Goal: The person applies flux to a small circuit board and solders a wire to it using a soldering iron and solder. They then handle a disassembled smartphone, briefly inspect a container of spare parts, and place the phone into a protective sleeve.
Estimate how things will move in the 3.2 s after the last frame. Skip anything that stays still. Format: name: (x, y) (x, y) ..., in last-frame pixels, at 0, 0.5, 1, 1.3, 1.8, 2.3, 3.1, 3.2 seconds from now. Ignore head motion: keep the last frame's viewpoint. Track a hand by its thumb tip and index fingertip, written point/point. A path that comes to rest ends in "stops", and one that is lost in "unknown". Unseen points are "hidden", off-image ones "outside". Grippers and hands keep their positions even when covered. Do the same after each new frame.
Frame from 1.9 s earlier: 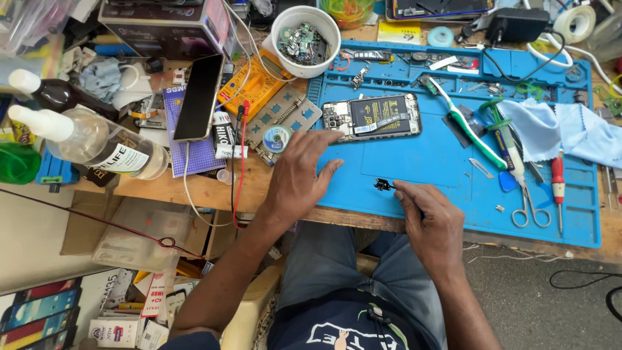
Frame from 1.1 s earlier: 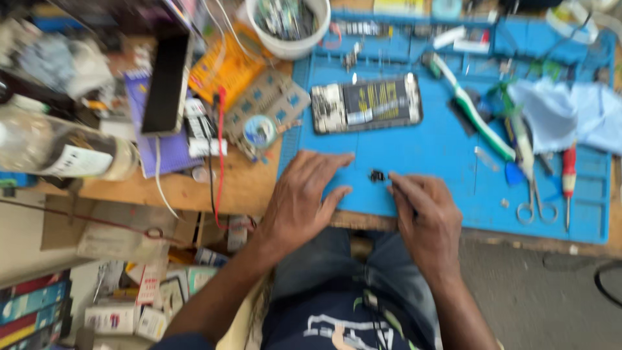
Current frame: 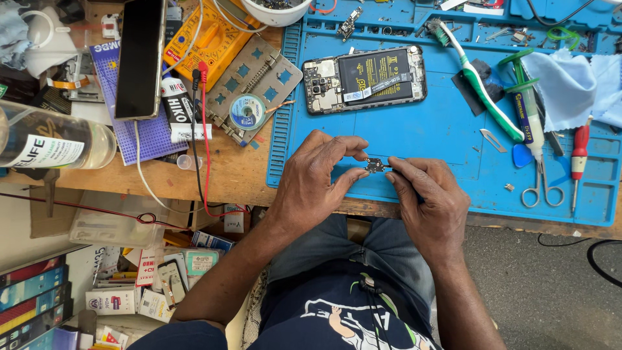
left hand: (365, 175)/(363, 144) (365, 174)/(363, 144) (366, 177)/(368, 144) (372, 184)/(370, 152) (364, 170)/(360, 142) (369, 165)/(368, 149) (374, 176)/(374, 155) (374, 178)/(372, 156)
right hand: (390, 175)/(392, 158) (391, 175)/(391, 160) (392, 173)/(396, 165) (394, 174)/(399, 171) (394, 169)/(403, 154) (396, 165)/(398, 153) stops

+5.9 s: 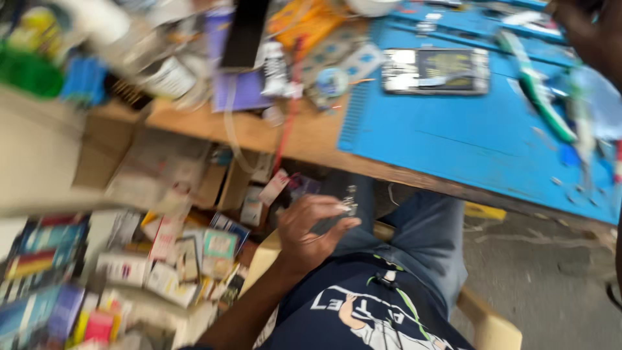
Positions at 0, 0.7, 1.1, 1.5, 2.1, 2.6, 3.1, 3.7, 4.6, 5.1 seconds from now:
small dark circuit board: (349, 201) (344, 156) (373, 105) (382, 117) (397, 130) (397, 130) (397, 130) (397, 130) (397, 130) hidden
small elongated circuit board with silver parts: (428, 23) (428, 23) (428, 23) (438, 97) (427, 135) (427, 135) (427, 135) (427, 135) (427, 135) hidden
white plastic tub of spare parts: (372, 5) (372, 5) (372, 5) (372, 5) (372, 5) (372, 5) (372, 5) (372, 5) outside (363, 130)
left hand: (356, 221)/(339, 210) (339, 172)/(329, 159) (366, 119)/(361, 103) (373, 131)/(370, 116) (363, 89)/(378, 73) outside outside outside outside (337, 103)/(346, 88)
right hand: (540, 18)/(542, 5) (499, 92)/(499, 78) (438, 27)/(430, 16) (450, 113)/(448, 101) (439, 156)/(438, 138) (439, 151)/(440, 134) (441, 141)/(441, 125) (441, 144)/(443, 127) (450, 138)/(454, 120) (398, 140)/(398, 125)

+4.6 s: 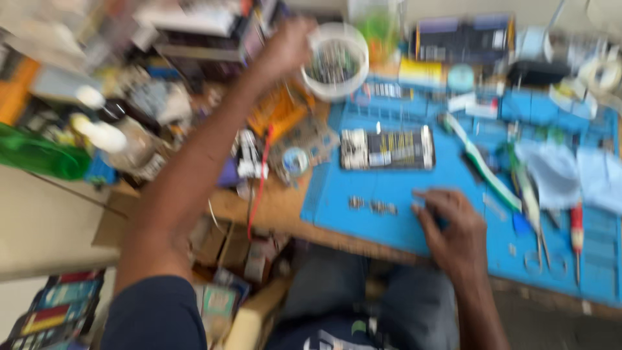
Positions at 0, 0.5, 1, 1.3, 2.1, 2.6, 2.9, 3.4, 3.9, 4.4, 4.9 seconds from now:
white plastic tub of spare parts: (333, 61) (312, 213) (359, 232) (356, 234) (355, 232) (351, 234) (350, 233) (353, 233) (355, 234) (353, 235) (350, 235)
left hand: (315, 41)/(325, 28) (299, 182)/(309, 168) (341, 202)/(352, 189) (337, 206)/(349, 189) (340, 208)/(352, 191) stops
right hand: (416, 206)/(417, 190) (367, 209)/(366, 195) (399, 230)/(396, 212) (372, 237)/(369, 214) (391, 232)/(396, 222) (369, 225)/(368, 206) (353, 244)/(356, 235) (384, 225)/(369, 208) (413, 238)/(388, 217) (376, 261)/(385, 226) (383, 248)/(376, 235)

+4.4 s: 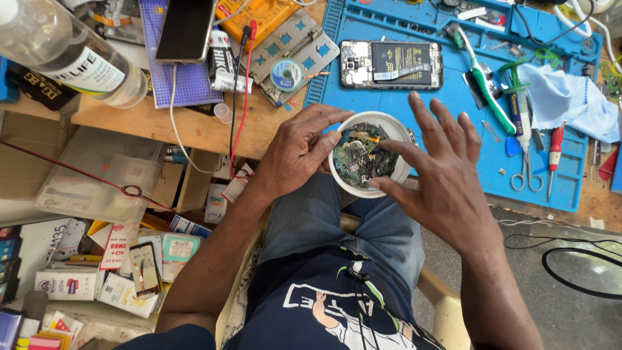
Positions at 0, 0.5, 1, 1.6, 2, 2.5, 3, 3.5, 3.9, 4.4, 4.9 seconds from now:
small dark circuit board: hidden hidden hidden hidden hidden hidden (413, 129) (388, 119) hidden hidden hidden
white plastic tub of spare parts: (371, 154) (370, 154) (371, 154) (368, 154) (369, 153) (372, 151) (329, 139) (331, 147) (346, 144) outside outside
left hand: (337, 131)/(351, 112) (340, 132)/(352, 116) (337, 135)/(350, 117) (338, 135)/(349, 121) (337, 136)/(349, 119) (327, 136)/(342, 111) (287, 140)/(297, 94) (291, 145)/(299, 102) (312, 137)/(330, 114) outside outside
right hand: (373, 187)/(385, 149) (381, 173)/(378, 159) (385, 172)/(380, 163) (379, 199)/(367, 182) (377, 164)/(370, 157) (475, 125)/(468, 106) (408, 136)/(413, 116) (378, 131)/(383, 111) (373, 135)/(377, 122) (404, 128)/(412, 110) (399, 126)/(403, 113)

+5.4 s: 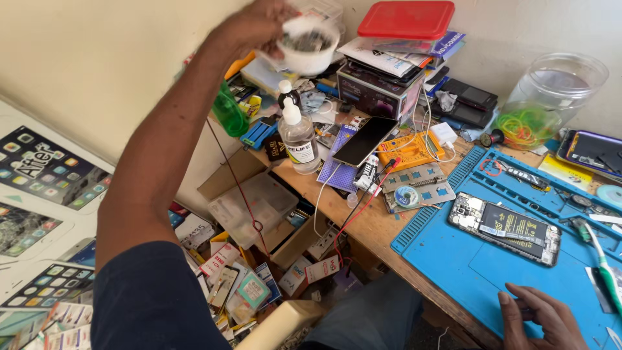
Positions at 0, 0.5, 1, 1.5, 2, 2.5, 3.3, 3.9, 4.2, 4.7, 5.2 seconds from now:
white plastic tub of spare parts: (308, 45) (317, 83) (313, 96) stops
disassembled smartphone with exposed battery: (504, 228) (504, 228) (504, 228) (506, 236) (498, 288) stops
silver flex ribbon cable: (515, 236) (515, 236) (515, 236) (515, 236) (515, 236) (515, 236) (523, 227) (527, 227) (525, 232) (526, 232) (542, 252)
left hand: (290, 38)/(306, 19) (305, 74)/(328, 53) (340, 117)/(355, 90) (389, 241)/(412, 209) (455, 284)/(478, 237) (457, 293)/(485, 255) (467, 255)/(478, 221) (471, 242)/(488, 216) (465, 241)/(483, 215) (500, 212)/(504, 211) (506, 232)/(510, 220)
right hand: (505, 293)/(511, 292) (514, 301)/(522, 295) (521, 295)/(554, 267) (515, 275)/(532, 221) (520, 302)/(532, 272) (521, 288)/(514, 276) (548, 239)/(537, 224) (545, 233)/(538, 213) (552, 248)/(536, 219) (548, 249)/(541, 219) (546, 259)/(542, 247)

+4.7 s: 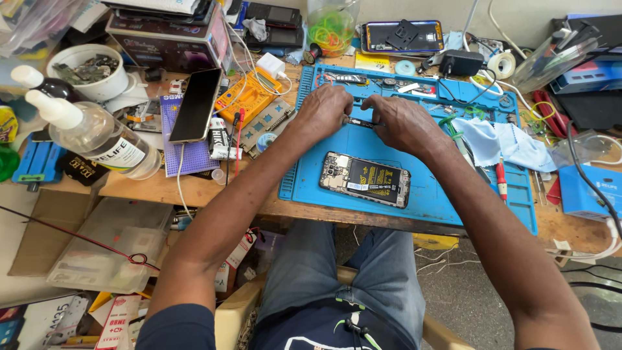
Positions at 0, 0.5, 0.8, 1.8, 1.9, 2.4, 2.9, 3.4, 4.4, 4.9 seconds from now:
silver flex ribbon cable: (363, 123) (378, 133) (369, 164) (370, 165) (369, 165) (373, 166) (379, 169) stops
left hand: (342, 117)/(344, 115) (352, 131)/(350, 120) (329, 172)/(338, 160) (325, 171)/(347, 165) (327, 170)/(347, 165) (325, 160)/(349, 160) (339, 173)/(356, 160) (341, 54)/(342, 49) (418, 24)/(427, 4) unknown
right hand: (380, 129)/(368, 108) (383, 138)/(377, 129) (375, 162)/(369, 160) (369, 164)/(366, 162) (369, 164)/(366, 162) (374, 169)/(372, 162) (456, 171)/(456, 167) (436, 193)/(431, 202) (413, 199)/(416, 202) (422, 200)/(426, 206)

